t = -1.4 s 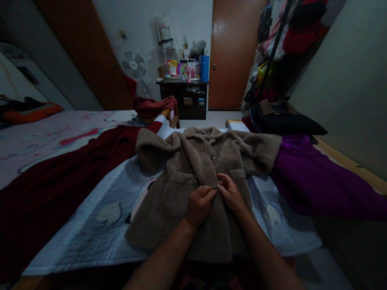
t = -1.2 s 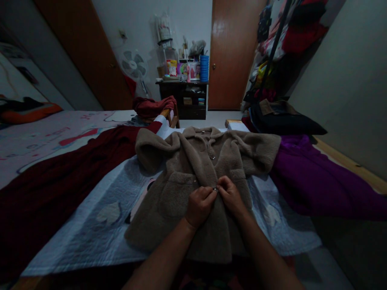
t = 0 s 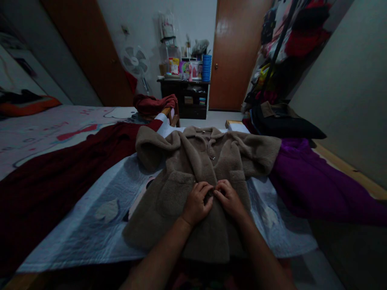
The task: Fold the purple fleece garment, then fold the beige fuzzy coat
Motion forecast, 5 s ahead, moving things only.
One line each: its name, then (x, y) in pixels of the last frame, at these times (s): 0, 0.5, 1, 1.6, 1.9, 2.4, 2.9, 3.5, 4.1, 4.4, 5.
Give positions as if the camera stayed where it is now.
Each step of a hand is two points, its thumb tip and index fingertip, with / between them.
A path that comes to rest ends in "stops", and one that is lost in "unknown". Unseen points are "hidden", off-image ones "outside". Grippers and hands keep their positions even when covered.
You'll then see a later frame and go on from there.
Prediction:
left hand: (210, 199)/(215, 189) (210, 197)/(212, 192) (214, 167)/(212, 166) (205, 173)/(205, 172) (201, 165)/(200, 166) (203, 166)/(202, 166) (201, 167)/(207, 159) (202, 164)/(204, 161) (200, 166)/(202, 164) (202, 164)/(204, 161) (204, 165)/(205, 162)
right hand: (215, 191)/(216, 194) (217, 159)/(212, 159) (221, 165)/(218, 166) (211, 156)/(212, 153) (209, 151)/(211, 148) (209, 167)/(207, 165) (210, 168)/(207, 166) (210, 163)/(208, 161) stops

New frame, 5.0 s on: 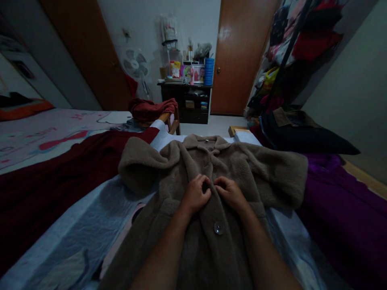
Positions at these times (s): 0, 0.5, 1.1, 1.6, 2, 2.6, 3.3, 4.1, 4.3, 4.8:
left hand: (208, 189)/(211, 186) (210, 190)/(213, 187) (211, 191)/(212, 191) (210, 193)/(212, 192) (210, 190)/(213, 191) (213, 192)/(213, 192) (213, 198)/(216, 191) (215, 192)/(216, 190) (213, 185)/(213, 186) (213, 173)/(209, 163)
right hand: (215, 187)/(213, 186) (216, 187)/(214, 186) (216, 188)/(215, 182) (214, 190)/(214, 182) (218, 186)/(217, 179) (216, 185)/(217, 178) (223, 176)/(222, 167) (218, 172)/(214, 168) (217, 172)/(215, 169) (217, 166)/(216, 166)

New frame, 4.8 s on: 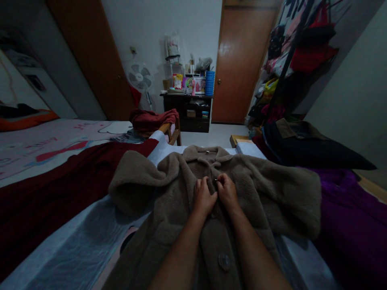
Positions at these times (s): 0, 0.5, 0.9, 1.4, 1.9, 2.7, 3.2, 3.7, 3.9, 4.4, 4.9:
left hand: (215, 190)/(210, 178) (207, 186)/(209, 178) (211, 189)/(214, 180) (208, 180)/(212, 179) (209, 182)/(212, 181) (209, 183)/(211, 182) (209, 179)/(208, 180) (204, 179)/(205, 173) (211, 186)/(213, 177) (212, 189)/(211, 176) (215, 193)/(218, 182)
right hand: (219, 182)/(217, 181) (216, 184)/(213, 182) (217, 182)/(212, 180) (214, 181)/(213, 180) (211, 178)/(212, 180) (216, 180)/(216, 181) (216, 180)/(215, 179) (218, 183)/(215, 176) (219, 186)/(212, 178) (219, 170)/(214, 165) (212, 164)/(211, 162)

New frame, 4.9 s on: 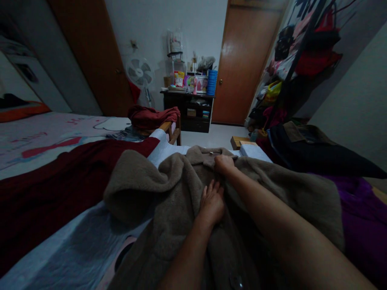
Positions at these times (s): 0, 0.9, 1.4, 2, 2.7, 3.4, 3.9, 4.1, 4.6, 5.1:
beige fuzzy coat: (221, 235) (221, 236) (220, 239) (212, 250) (209, 261) (206, 264) (206, 272) (212, 278) (215, 263) (220, 265)
left hand: (221, 199)/(224, 187) (207, 186)/(211, 175) (210, 193)/(214, 179) (214, 195)/(218, 185) (164, 221)/(161, 214) (145, 218)/(142, 207) (145, 227)/(138, 204) (162, 239)/(170, 215) (220, 257)/(217, 231) (219, 256)/(216, 230)
right hand: (217, 167)/(216, 165) (218, 169)/(215, 168) (218, 186)/(213, 184) (222, 254)/(217, 229) (229, 251)/(225, 228) (228, 247)/(223, 228) (234, 246)/(224, 231) (240, 249)/(232, 234) (284, 261)/(278, 235) (279, 259)/(259, 246)

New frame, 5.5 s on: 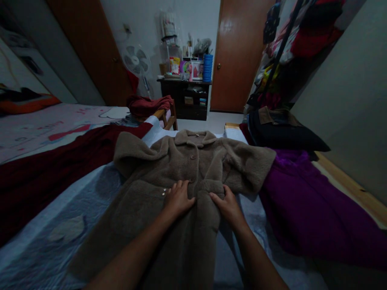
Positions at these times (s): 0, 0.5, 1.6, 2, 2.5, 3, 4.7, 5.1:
left hand: (194, 197)/(189, 182) (183, 190)/(187, 181) (194, 201)/(193, 184) (193, 202)/(192, 184) (158, 168)/(157, 156) (136, 162)/(142, 156) (164, 171)/(162, 157) (183, 190)/(184, 173)
right hand: (211, 193)/(215, 185) (230, 201)/(239, 186) (227, 172)/(231, 169) (233, 168)/(232, 159) (251, 172)/(260, 162) (246, 169)/(246, 156) (215, 156)/(222, 146) (182, 173)/(186, 153)

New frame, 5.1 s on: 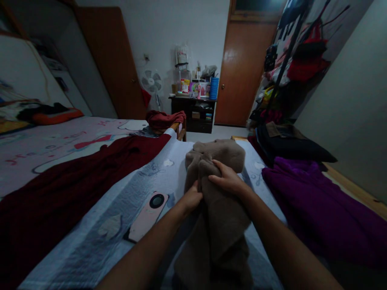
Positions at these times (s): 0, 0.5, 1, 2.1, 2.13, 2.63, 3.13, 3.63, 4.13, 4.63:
beige fuzzy coat: (216, 201) (203, 208) (199, 210) (198, 208) (198, 208) (191, 207) (199, 204) (197, 202) (186, 197) (186, 199)
left hand: (210, 193)/(208, 178) (197, 175)/(201, 168) (185, 187)/(189, 170) (177, 182)/(181, 165) (177, 181)/(180, 164) (172, 185)/(171, 170) (200, 180)/(188, 169) (193, 176)/(190, 175) (170, 159)/(168, 161) (171, 170)/(171, 168)
right hand: (211, 177)/(211, 160) (188, 210)/(187, 188) (215, 201)/(217, 189) (215, 201)/(219, 180) (217, 199)/(220, 178) (201, 223)/(202, 197) (225, 188)/(222, 187) (215, 184)/(216, 186) (211, 186)/(209, 192) (203, 183)/(202, 176)

